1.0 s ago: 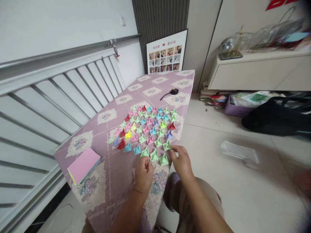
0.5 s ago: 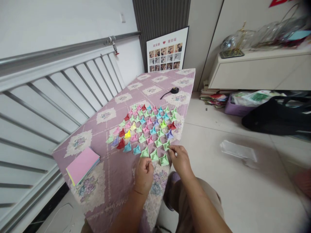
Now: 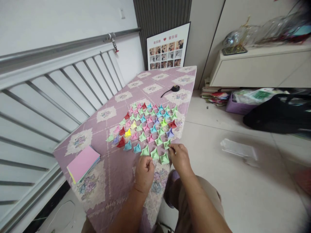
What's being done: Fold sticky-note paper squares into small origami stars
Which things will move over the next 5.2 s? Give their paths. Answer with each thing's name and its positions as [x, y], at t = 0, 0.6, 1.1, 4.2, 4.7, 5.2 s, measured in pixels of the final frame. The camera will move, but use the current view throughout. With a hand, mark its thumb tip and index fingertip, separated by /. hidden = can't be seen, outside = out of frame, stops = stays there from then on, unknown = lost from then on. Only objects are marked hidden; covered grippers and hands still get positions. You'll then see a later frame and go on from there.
right hand: [171, 148]/[168, 146] [171, 148]/[168, 147] [177, 146]/[176, 142] [111, 200]/[109, 202] [112, 200]/[110, 201] [112, 199]/[111, 199]

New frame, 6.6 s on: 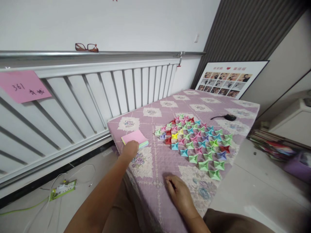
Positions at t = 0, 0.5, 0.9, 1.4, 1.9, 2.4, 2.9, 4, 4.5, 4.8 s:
pink paper square: [135, 137] [134, 136] [136, 139] [158, 166] [163, 179] [163, 183] [158, 183] [153, 174] stops
left hand: [138, 144]/[137, 146] [137, 143]/[136, 144] [136, 144]/[136, 146] [151, 171]/[151, 173] [145, 182]/[148, 179] [146, 181]/[148, 183] [144, 182]/[145, 182] [164, 211]/[163, 183] [165, 210]/[162, 181] unknown
right hand: [167, 180]/[165, 181] [168, 180]/[165, 182] [168, 181]/[166, 182] [172, 179]/[172, 168] [168, 182]/[168, 185] [173, 180]/[171, 182] [168, 183]/[168, 184] [167, 178]/[169, 170] [167, 178]/[169, 174] [167, 178]/[169, 173]

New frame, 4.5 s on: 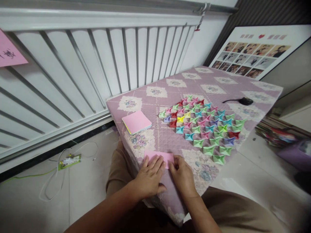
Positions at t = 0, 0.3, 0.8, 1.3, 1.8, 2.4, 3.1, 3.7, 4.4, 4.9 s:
right hand: [171, 161]/[173, 157] [171, 161]/[173, 156] [170, 160]/[172, 157] [170, 160]/[171, 157] [171, 160]/[173, 158] [173, 160]/[174, 158] [166, 169]/[163, 168] [167, 173]/[163, 166] [171, 187]/[173, 170] [151, 184]/[151, 164]

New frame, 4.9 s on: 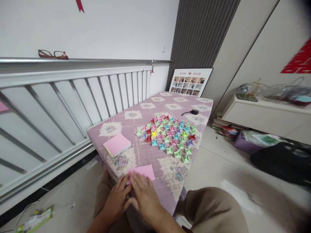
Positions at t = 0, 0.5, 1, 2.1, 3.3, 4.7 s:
pink paper square: [142, 173] [141, 174] [140, 175] [141, 174] [148, 175] [156, 184]
left hand: [129, 198]/[134, 181] [123, 194]/[133, 182] [117, 193]/[129, 184] [129, 183]/[130, 184] [138, 189]/[140, 191] [147, 191]/[154, 190]
right hand: [133, 198]/[131, 178] [139, 202]/[141, 179] [150, 196]/[153, 177] [151, 194]/[153, 176] [152, 189]/[148, 184] [165, 191]/[161, 185]

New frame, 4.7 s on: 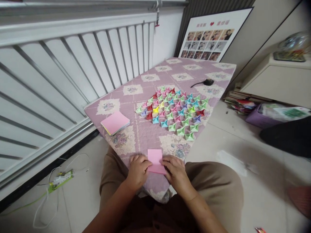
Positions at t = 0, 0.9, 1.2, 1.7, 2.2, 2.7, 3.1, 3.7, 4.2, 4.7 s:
left hand: [146, 166]/[153, 165] [149, 159]/[147, 165] [150, 159]/[147, 165] [149, 159]/[146, 165] [150, 159]/[146, 165] [150, 160]/[146, 165] [149, 159]/[147, 157] [157, 168]/[160, 164] [156, 168]/[161, 165] [151, 171]/[155, 166]
right hand: [165, 168]/[160, 162] [162, 158]/[163, 162] [162, 158]/[164, 164] [161, 157]/[165, 164] [161, 157]/[165, 164] [161, 158]/[165, 164] [161, 158]/[164, 160] [162, 154]/[165, 156] [162, 146]/[163, 148] [159, 158]/[160, 156]

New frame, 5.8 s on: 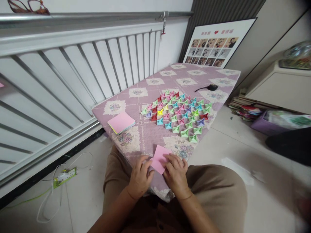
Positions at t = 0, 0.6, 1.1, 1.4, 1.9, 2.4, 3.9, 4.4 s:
left hand: [150, 170]/[152, 161] [147, 172]/[151, 171] [148, 169]/[149, 170] [146, 168]/[146, 170] [146, 166]/[144, 169] [146, 164]/[143, 168] [152, 171]/[157, 169] [147, 172]/[153, 169]
right hand: [166, 166]/[163, 166] [161, 174]/[157, 167] [160, 170]/[160, 170] [160, 167]/[161, 169] [158, 165]/[163, 168] [158, 164]/[162, 168] [163, 164]/[164, 165] [157, 176]/[153, 167]

